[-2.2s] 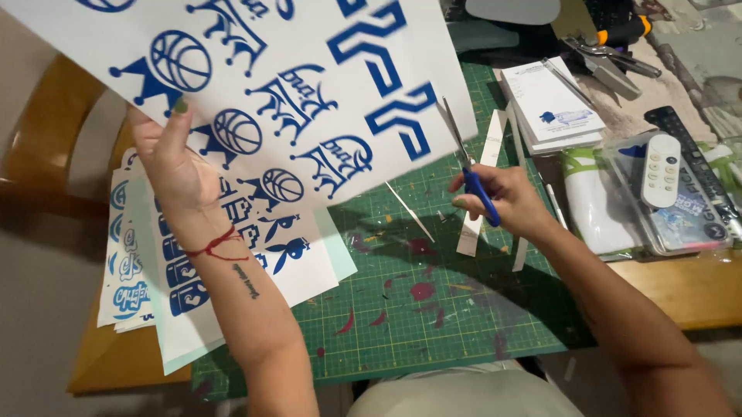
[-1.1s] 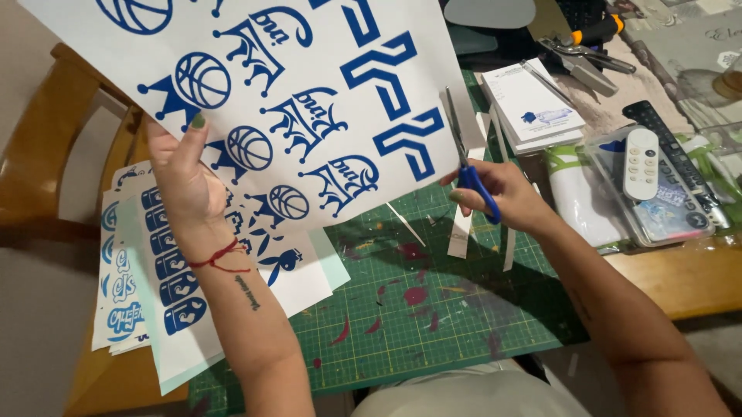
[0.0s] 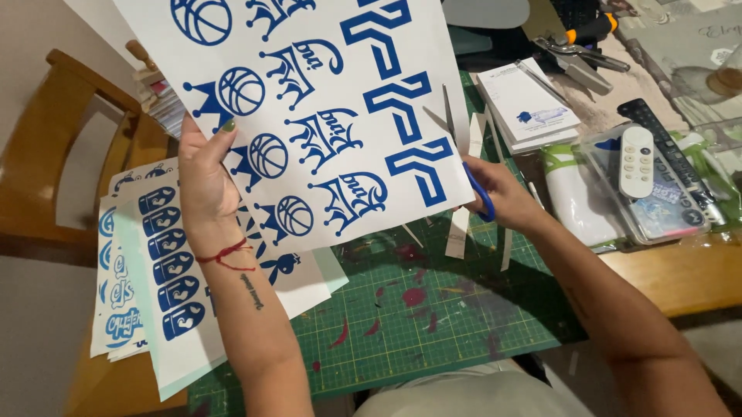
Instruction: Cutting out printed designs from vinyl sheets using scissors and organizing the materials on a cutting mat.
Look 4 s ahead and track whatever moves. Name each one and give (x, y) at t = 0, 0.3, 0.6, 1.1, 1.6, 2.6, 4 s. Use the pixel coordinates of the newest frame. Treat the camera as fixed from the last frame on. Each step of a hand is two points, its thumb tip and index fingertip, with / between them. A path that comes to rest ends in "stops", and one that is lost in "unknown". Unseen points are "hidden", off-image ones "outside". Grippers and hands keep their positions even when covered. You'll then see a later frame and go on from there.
blue-handled scissors: (461, 160) (468, 153) (470, 153) (487, 136) (504, 120) (519, 107) (550, 103)
vinyl sheet with basketball and King crown designs: (304, 110) (312, 110) (319, 113) (341, 110) (361, 111) (380, 133) (382, 141)
left hand: (231, 121)/(214, 83) (237, 123)/(219, 80) (242, 124)/(228, 83) (268, 126)/(253, 83) (286, 139)/(277, 97) (307, 163)/(318, 140) (330, 164)/(339, 137)
right hand: (452, 197)/(436, 168) (450, 181)/(441, 163) (444, 181)/(443, 169) (461, 168)/(456, 153) (477, 154)/(472, 135) (485, 150)/(484, 127) (520, 113)/(523, 122)

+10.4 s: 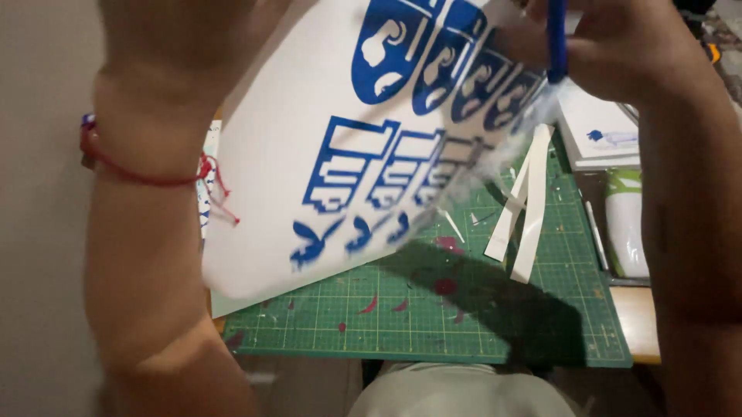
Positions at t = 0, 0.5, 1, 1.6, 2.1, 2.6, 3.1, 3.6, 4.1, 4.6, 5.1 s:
blue-handled scissors: hidden (620, 18) (599, 117) (508, 192) (508, 194) (516, 192) (523, 191) (525, 193) (522, 196) (527, 188) (532, 174)
vinyl sheet with bunny and 1UP designs: hidden (422, 95) (386, 92) (320, 130) (314, 135) (309, 132) (348, 150) (365, 162) (378, 162) (378, 167) (408, 187)

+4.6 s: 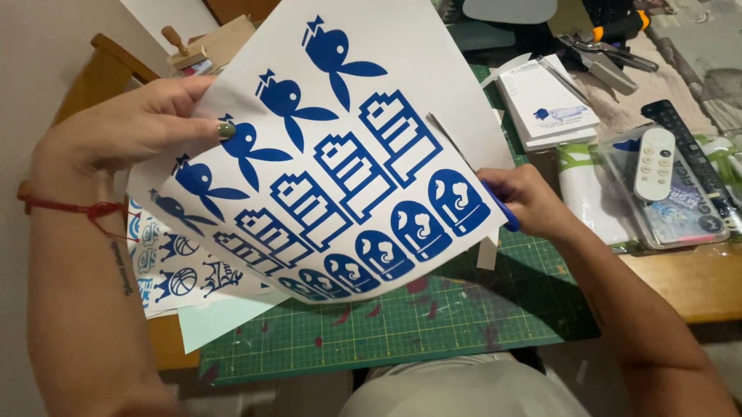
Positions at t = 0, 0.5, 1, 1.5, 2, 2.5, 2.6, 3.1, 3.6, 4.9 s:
blue-handled scissors: (477, 174) (478, 160) (483, 166) (498, 139) (517, 130) (524, 137) (531, 136) (553, 113) (515, 130) (479, 176)
vinyl sheet with bunny and 1UP designs: (325, 174) (356, 190) (358, 198) (377, 202) (386, 212) (388, 216) (386, 205) (353, 65) (325, 48) (295, 35)
left hand: (221, 129)/(250, 109) (266, 139)/(298, 113) (283, 141)/(320, 121) (322, 147)/(357, 125) (352, 161)/(383, 159) (357, 162)/(386, 159) (351, 150)/(383, 142) (244, 21)/outside outside (145, 5)/outside
right hand: (467, 217)/(456, 200) (473, 222)/(453, 179) (467, 211)/(457, 190) (477, 196)/(477, 186) (486, 184)/(481, 171) (493, 176)/(491, 163) (498, 164)/(498, 160) (530, 136)/(512, 133) (489, 159)/(481, 147) (470, 203)/(453, 184)

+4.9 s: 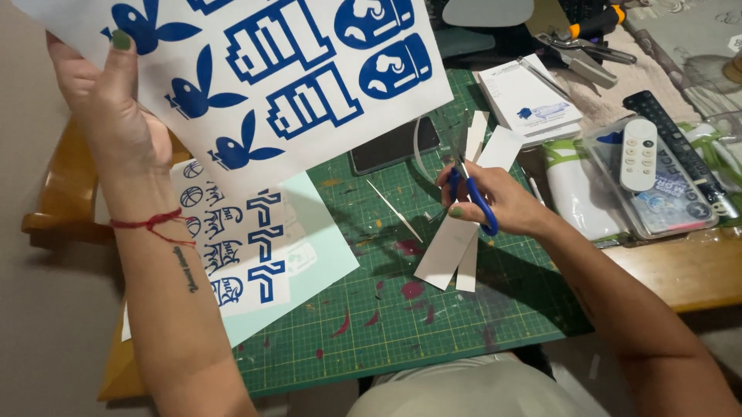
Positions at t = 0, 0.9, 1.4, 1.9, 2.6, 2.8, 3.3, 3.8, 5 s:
blue-handled scissors: (464, 180) (598, 103) (599, 101) (536, 118) (520, 125) (540, 111) (549, 108) (538, 112) (474, 160)
vinyl sheet with bunny and 1UP designs: (272, 58) (379, 81) (386, 96) (358, 109) (369, 102) (383, 97) (378, 122) (318, 78) (274, 66)
left hand: (126, 42)/(72, 13) (299, 146)/(278, 128) (346, 194)/(340, 161) (333, 189)/(345, 185) (352, 203)/(358, 183) (286, 211)/(309, 174) (307, 214)/(302, 175) (246, 163)/(247, 144) (219, 159)/(188, 118)
right hand: (455, 207)/(441, 189) (563, 127)/(535, 96) (546, 132)/(560, 75) (491, 154)/(506, 118) (484, 156)/(492, 111) (509, 149)/(503, 92) (515, 148)/(513, 107) (502, 151)/(505, 123) (452, 193)/(452, 173)

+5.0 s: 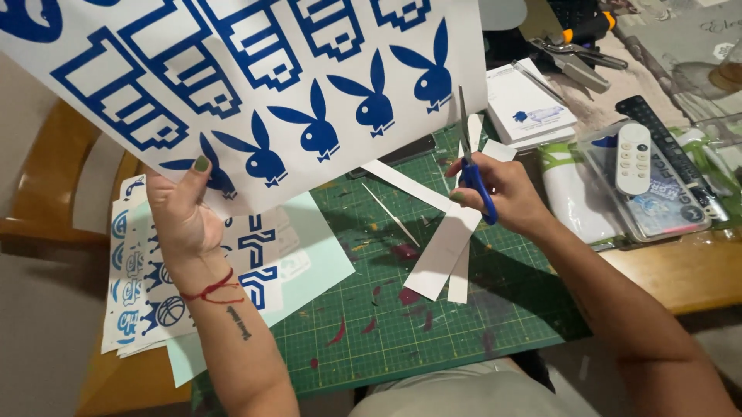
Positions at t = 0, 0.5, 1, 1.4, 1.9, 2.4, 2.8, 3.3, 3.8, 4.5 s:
blue-handled scissors: (470, 162) (472, 161) (473, 161) (477, 157) (483, 160) (486, 162) (494, 154) (505, 138) (525, 125) (536, 121)
vinyl sheet with bunny and 1UP designs: (267, 64) (271, 64) (271, 66) (267, 64) (280, 68) (287, 74) (308, 77) (321, 78) (351, 94) (361, 101)
left hand: (207, 160)/(174, 116) (207, 166)/(171, 118) (207, 168)/(168, 120) (204, 167)/(168, 119) (207, 170)/(170, 123) (216, 175)/(185, 126) (226, 176)/(202, 130) (241, 181)/(220, 136) (255, 182)/(243, 138) (259, 188)/(257, 147)
right hand: (447, 196)/(447, 176) (450, 195)/(451, 173) (451, 193)/(452, 171) (450, 186)/(461, 182) (456, 194)/(457, 170) (458, 193)/(459, 180) (458, 186)/(462, 174) (472, 177)/(469, 159) (485, 167)/(480, 144) (499, 155)/(489, 146)

